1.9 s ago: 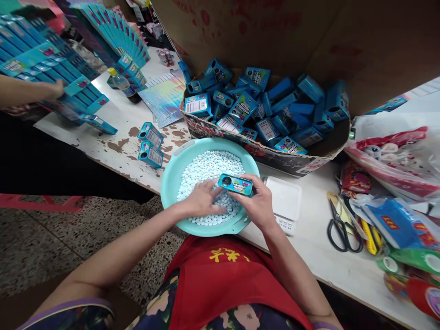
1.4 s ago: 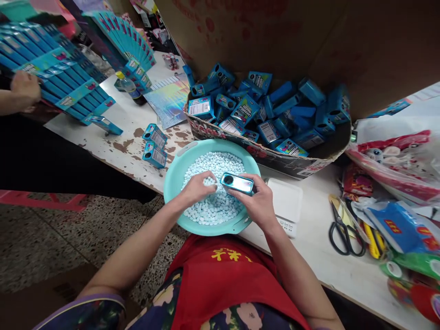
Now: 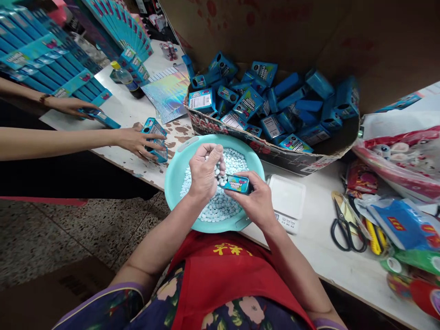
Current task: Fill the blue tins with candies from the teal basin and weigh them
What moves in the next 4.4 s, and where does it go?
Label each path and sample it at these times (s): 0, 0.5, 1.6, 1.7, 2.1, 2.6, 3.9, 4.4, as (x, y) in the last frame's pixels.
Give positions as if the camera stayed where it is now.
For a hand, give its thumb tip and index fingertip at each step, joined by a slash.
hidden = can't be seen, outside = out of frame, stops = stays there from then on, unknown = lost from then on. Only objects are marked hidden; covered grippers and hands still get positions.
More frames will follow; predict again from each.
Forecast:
blue candy tin: (236, 184) (231, 184) (231, 181) (232, 181) (302, 188) (293, 191) (256, 181) (297, 185)
left hand: (225, 144)/(220, 152) (224, 144)/(219, 155) (223, 144)/(218, 154) (220, 142)/(215, 153) (217, 189)/(214, 176) (218, 193)/(212, 183) (225, 161)/(239, 165) (230, 180)/(228, 169)
right hand: (225, 189)/(231, 178) (223, 189)/(230, 179) (223, 186)/(230, 175) (225, 189)/(233, 176) (295, 192)/(309, 183) (342, 209)/(345, 205) (265, 188)/(260, 177) (293, 192)/(306, 182)

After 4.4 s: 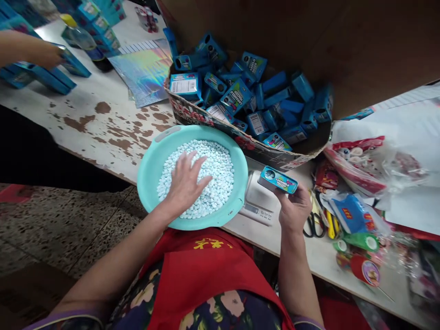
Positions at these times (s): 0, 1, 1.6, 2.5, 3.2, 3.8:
blue candy tin: (278, 182) (273, 187) (269, 185) (239, 170) (217, 171) (227, 168)
left hand: (214, 176)/(213, 164) (215, 191)/(214, 179) (220, 174)/(222, 171) (222, 157)/(225, 160) (221, 147)/(220, 156) (209, 169)/(215, 151)
right hand: (274, 188)/(286, 179) (308, 206)/(304, 202) (273, 191)/(282, 182) (243, 180)/(251, 164) (219, 179)/(226, 163) (231, 176)/(238, 163)

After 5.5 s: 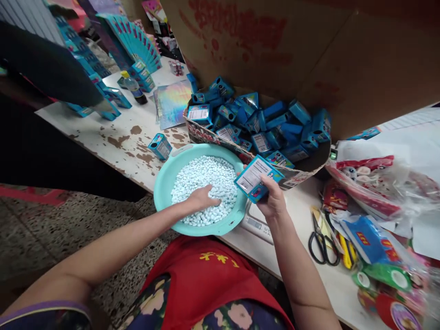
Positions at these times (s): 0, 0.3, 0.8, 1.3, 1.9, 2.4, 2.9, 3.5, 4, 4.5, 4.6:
blue candy tin: (258, 179) (234, 192) (216, 188) (216, 187) (217, 185) (221, 188) (228, 181) (213, 189) (213, 189) (217, 188) (216, 187)
left hand: (219, 200)/(212, 190) (210, 179)/(205, 179) (206, 153)/(201, 158) (208, 150)/(205, 161) (210, 153)/(212, 160) (211, 149)/(213, 154) (213, 200)/(214, 196) (199, 153)/(197, 160) (203, 153)/(200, 163) (208, 149)/(203, 158) (208, 150)/(204, 159)
right hand: (260, 175)/(250, 169) (228, 192)/(234, 180) (210, 195)/(213, 182) (208, 192)/(212, 181) (209, 192)/(216, 179) (216, 195)/(221, 182) (224, 187)/(232, 175) (206, 195)/(208, 184) (207, 193)/(211, 182) (210, 192)/(216, 180) (210, 192)/(215, 180)

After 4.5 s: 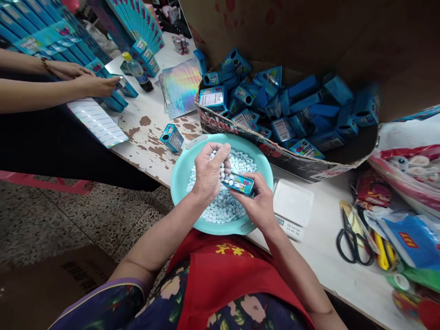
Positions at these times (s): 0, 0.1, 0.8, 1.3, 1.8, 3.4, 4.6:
blue candy tin: (239, 184) (238, 183) (244, 184) (283, 195) (307, 197) (272, 186) (158, 145)
blue candy tin: (366, 105) (366, 105) (366, 105) (366, 105) (366, 105) (366, 105) (389, 115)
left hand: (231, 141)/(225, 151) (231, 142)/(226, 153) (220, 135)/(218, 158) (231, 173)/(228, 176) (232, 197)/(230, 193) (255, 196)/(255, 166) (187, 168)/(183, 151)
right hand: (232, 188)/(238, 176) (231, 188)/(237, 176) (236, 190)/(243, 176) (284, 202)/(297, 186) (325, 209)/(340, 199) (276, 198)/(287, 181) (390, 126)/(384, 116)

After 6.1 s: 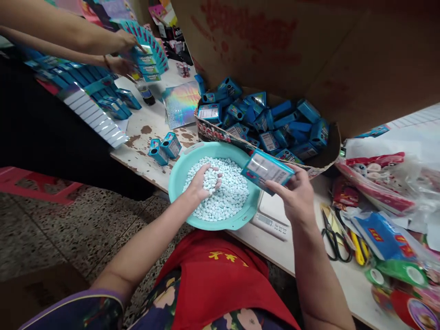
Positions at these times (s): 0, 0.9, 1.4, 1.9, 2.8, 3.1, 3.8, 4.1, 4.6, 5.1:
blue candy tin: (267, 172) (227, 176) (228, 176) (227, 180) (226, 176) (226, 175) (241, 181) (249, 186) (241, 189) (230, 192)
left hand: (211, 164)/(214, 168) (218, 146)/(216, 155) (219, 142)/(216, 154) (217, 145)/(219, 160) (220, 150)/(223, 169) (218, 154)/(223, 164) (223, 212)/(227, 197) (218, 188)/(217, 185) (208, 162)/(211, 166) unknown
right hand: (268, 181)/(283, 165) (219, 181)/(227, 163) (219, 180)/(229, 162) (219, 183)/(229, 166) (218, 180)/(228, 162) (218, 179)/(228, 161) (235, 177)/(249, 167) (242, 181)/(256, 170) (235, 181)/(250, 170) (226, 183)/(242, 170)

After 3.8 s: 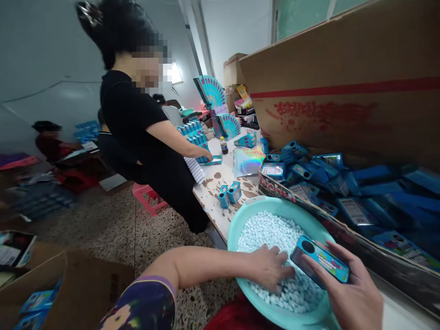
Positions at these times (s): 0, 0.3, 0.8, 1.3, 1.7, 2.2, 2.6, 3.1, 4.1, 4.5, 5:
blue candy tin: (320, 263) (331, 273) (323, 273) (308, 259) (324, 269) (295, 259) (287, 255) (299, 263) (293, 260) (298, 263) (297, 259)
left hand: (284, 294)/(291, 273) (279, 254)/(279, 249) (271, 219)/(274, 225) unknown
right hand: (308, 252)/(327, 243) (319, 261)/(340, 251) (308, 258)/(330, 248) (295, 254)/(318, 245) (304, 260)/(332, 250) (283, 256)/(302, 248) (277, 254)/(292, 243) (290, 258)/(306, 251) (279, 254)/(295, 236) (282, 257)/(298, 238) (283, 256)/(300, 241)

